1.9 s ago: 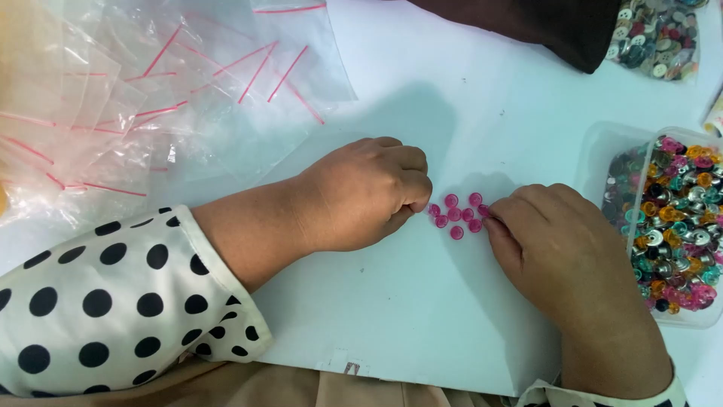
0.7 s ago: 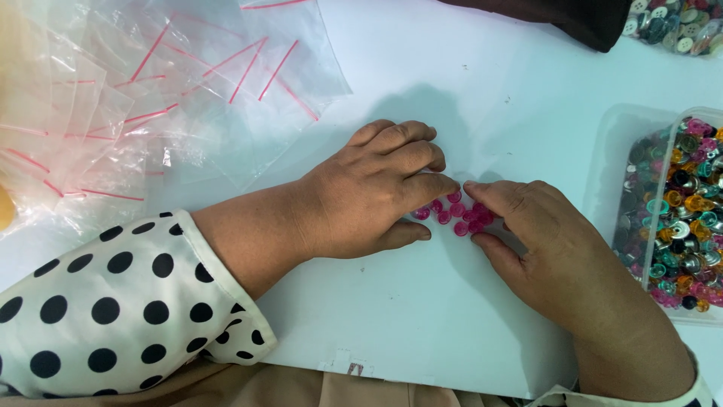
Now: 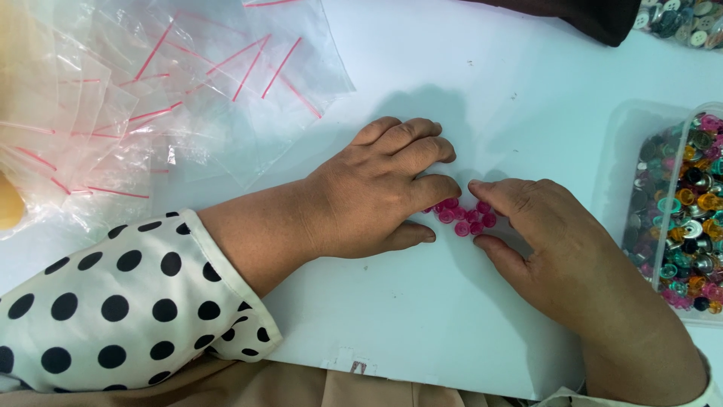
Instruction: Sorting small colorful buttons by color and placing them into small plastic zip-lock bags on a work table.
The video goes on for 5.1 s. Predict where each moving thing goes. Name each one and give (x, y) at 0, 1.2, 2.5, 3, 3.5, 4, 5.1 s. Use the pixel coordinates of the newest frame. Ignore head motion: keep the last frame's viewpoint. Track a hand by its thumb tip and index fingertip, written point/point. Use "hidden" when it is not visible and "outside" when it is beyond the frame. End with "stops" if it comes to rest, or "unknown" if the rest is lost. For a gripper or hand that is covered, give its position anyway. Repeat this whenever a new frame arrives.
small clear zip-lock bag: hidden hidden outside outside outside (268, 382) (503, 131)
left hand: (429, 240)/(451, 195) (423, 241)/(442, 200) (376, 268)/(406, 245) outside outside (238, 399)/(232, 373) (530, 140)/(459, 125)
right hand: (479, 240)/(473, 186) (474, 242)/(469, 193) (466, 239)/(473, 228) (165, 369)/(160, 351) (67, 363)/(49, 336) (325, 324)/(332, 303) (559, 149)/(577, 126)

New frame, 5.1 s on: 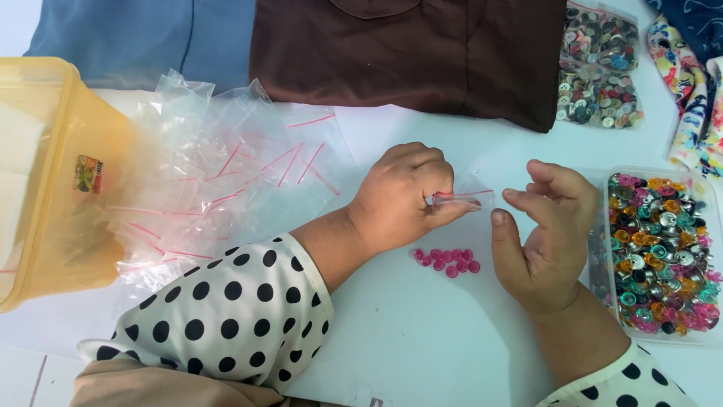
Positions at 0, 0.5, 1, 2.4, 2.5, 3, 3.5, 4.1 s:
small clear zip-lock bag: (463, 200) (463, 210) (446, 229) (448, 212) (457, 224) (450, 200) (452, 217) (443, 192)
left hand: (480, 205)/(434, 198) (470, 249)/(488, 180) (452, 275)/(480, 215) (464, 259)/(470, 198) (469, 271)/(475, 212) (466, 244)/(472, 183) (466, 264)/(474, 203) (464, 235)/(463, 180)
right hand: (502, 209)/(509, 194) (497, 211)/(473, 216) (480, 220)/(454, 233) (513, 231)/(520, 228) (492, 240)/(496, 238) (459, 277)/(464, 255) (516, 244)/(530, 242) (447, 296)/(447, 246)

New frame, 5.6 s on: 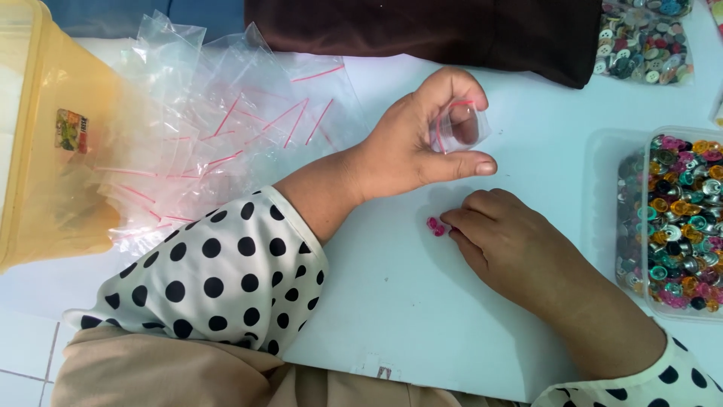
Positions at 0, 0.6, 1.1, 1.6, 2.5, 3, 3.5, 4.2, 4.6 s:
small clear zip-lock bag: (459, 127) (453, 122) (574, 181) (517, 261) (311, 225) (362, 216) (453, 229) (401, 208) (449, 183)
bunch of pink buttons: (438, 227) (437, 228) hidden (470, 225) (310, 195) hidden hidden (387, 258) (433, 236)
left hand: (490, 170)/(476, 114) (485, 159)/(470, 110) (602, 317)/(640, 169) outside/(591, 273) (355, 391)/(411, 243) (378, 373)/(443, 234) (457, 354)/(513, 240) unknown
right hand: (453, 232)/(443, 220) (501, 256)/(473, 256) unknown

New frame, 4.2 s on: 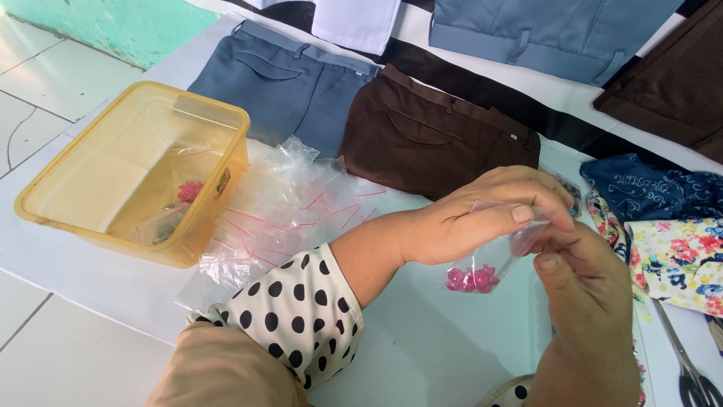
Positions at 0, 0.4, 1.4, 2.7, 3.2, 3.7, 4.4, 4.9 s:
small clear zip-lock bag: (493, 249) (511, 243) (544, 200) (572, 204) (570, 204) (566, 196) (555, 195) (583, 216)
bunch of pink buttons: (472, 279) (494, 273) (525, 230) (537, 237) (535, 231) (530, 225) (522, 226) (538, 241)
left hand: (532, 210)/(567, 232) (540, 212)/(563, 216) (525, 252)/(547, 200) (517, 239)/(544, 195) (518, 233)/(543, 196) (513, 229)/(537, 190) (510, 230)/(532, 189) (524, 245)/(549, 207)
right hand: (543, 254)/(526, 232) (536, 246)/(528, 251) (531, 241)/(558, 212) (542, 251)/(585, 220) (546, 239)/(579, 216) (541, 234)/(570, 209) (543, 236)/(561, 207) (551, 244)/(582, 220)

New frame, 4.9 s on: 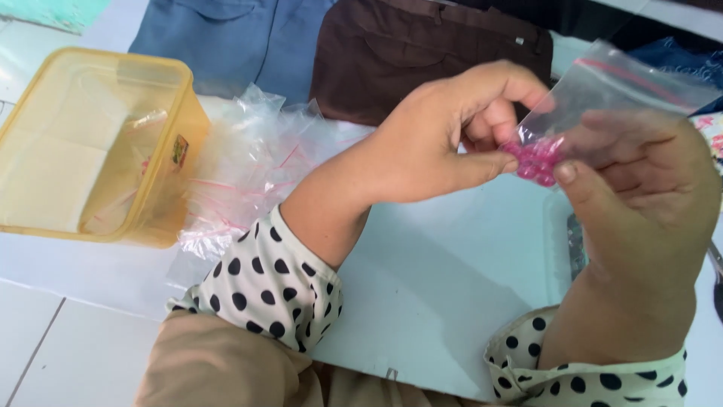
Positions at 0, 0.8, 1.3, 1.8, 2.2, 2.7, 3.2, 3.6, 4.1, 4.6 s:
small clear zip-lock bag: (590, 116) (569, 113) (568, 124) (562, 116) (547, 120) (530, 142) (525, 136) (512, 145) (497, 149) (413, 226)
bunch of pink buttons: (535, 158) (521, 153) (516, 159) (520, 155) (518, 164) (509, 163) (501, 165) (487, 170) (476, 177) (398, 241)
left hand: (517, 166)/(543, 111) (518, 148)/(517, 127) (517, 136)/(507, 142) (513, 130)/(507, 137) (512, 145)/(515, 126) (522, 130)/(536, 131) (528, 139)/(543, 125) (520, 123)/(527, 120) (511, 131)/(527, 123) (323, 254)/(327, 263)
right hand: (552, 159)/(590, 123) (540, 154)/(570, 113) (570, 146)/(575, 140) (554, 141)/(579, 115) (546, 150)/(560, 124) (551, 148)/(564, 121) (568, 143)/(573, 131) (566, 141)/(572, 128) (569, 135)/(577, 130) (438, 218)/(436, 218)

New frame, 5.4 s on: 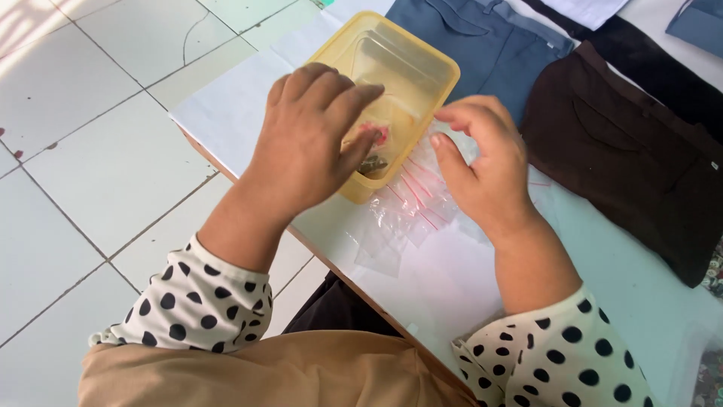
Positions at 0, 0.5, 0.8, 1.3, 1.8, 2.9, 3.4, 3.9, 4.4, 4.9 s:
small clear zip-lock bag: (415, 168) (324, 104) (324, 104) hidden hidden hidden hidden hidden hidden hidden
bunch of pink buttons: (417, 183) (337, 121) (337, 121) (337, 121) (337, 121) (337, 121) hidden hidden hidden hidden
left hand: (378, 130)/(376, 91) (485, 298)/(489, 281) (549, 297)/(572, 270) outside outside (563, 308)/(562, 324) (611, 353)/(618, 342) outside (722, 376)/outside (641, 341)/(657, 338)
right hand: (441, 135)/(438, 116) (559, 275)/(560, 269) (565, 309)/(563, 301) outside outside (618, 353)/(617, 353) outside outside outside outside

